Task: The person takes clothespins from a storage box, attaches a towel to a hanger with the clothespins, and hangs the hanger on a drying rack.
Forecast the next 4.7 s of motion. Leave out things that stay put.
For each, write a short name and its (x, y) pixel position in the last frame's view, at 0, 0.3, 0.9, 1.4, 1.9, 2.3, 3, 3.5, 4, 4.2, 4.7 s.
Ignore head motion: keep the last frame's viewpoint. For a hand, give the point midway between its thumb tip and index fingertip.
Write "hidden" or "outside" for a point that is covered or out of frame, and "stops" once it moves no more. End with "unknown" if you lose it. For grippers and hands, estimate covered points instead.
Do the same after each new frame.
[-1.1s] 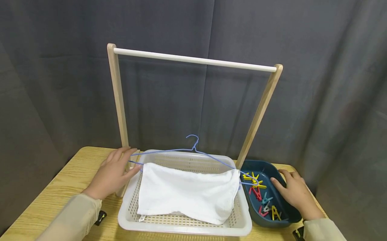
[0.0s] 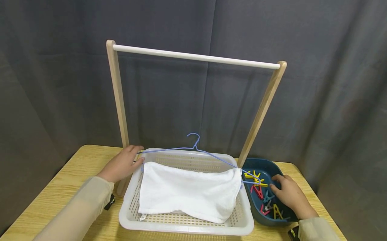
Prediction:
blue wire hanger: (195, 147) (195, 147) (195, 147) (195, 147) (195, 147) (195, 147) (195, 147) (196, 147) (195, 147) (196, 141) (196, 138)
red clothespin: (258, 191) (258, 191) (258, 191) (258, 191) (254, 188) (254, 187) (260, 182) (264, 179) stops
right hand: (267, 180) (267, 181) (264, 186) (256, 186) (255, 186) (254, 185) (255, 184) (258, 180) (257, 177) stops

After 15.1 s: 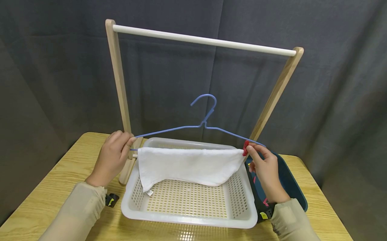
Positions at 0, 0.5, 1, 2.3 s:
blue wire hanger: (204, 124) (201, 122) (197, 121) (194, 122)
right hand: (245, 144) (244, 144) (248, 144) (262, 155)

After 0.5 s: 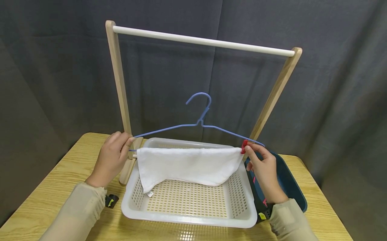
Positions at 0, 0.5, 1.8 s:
right hand: (244, 143) (248, 144) (261, 155)

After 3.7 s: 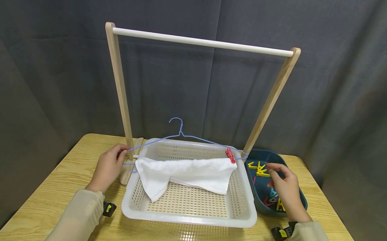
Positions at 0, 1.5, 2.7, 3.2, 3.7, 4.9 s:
left hand: (133, 148) (123, 164) (140, 174) stops
right hand: (265, 163) (263, 167) (257, 163) (258, 162) (262, 164) (264, 168)

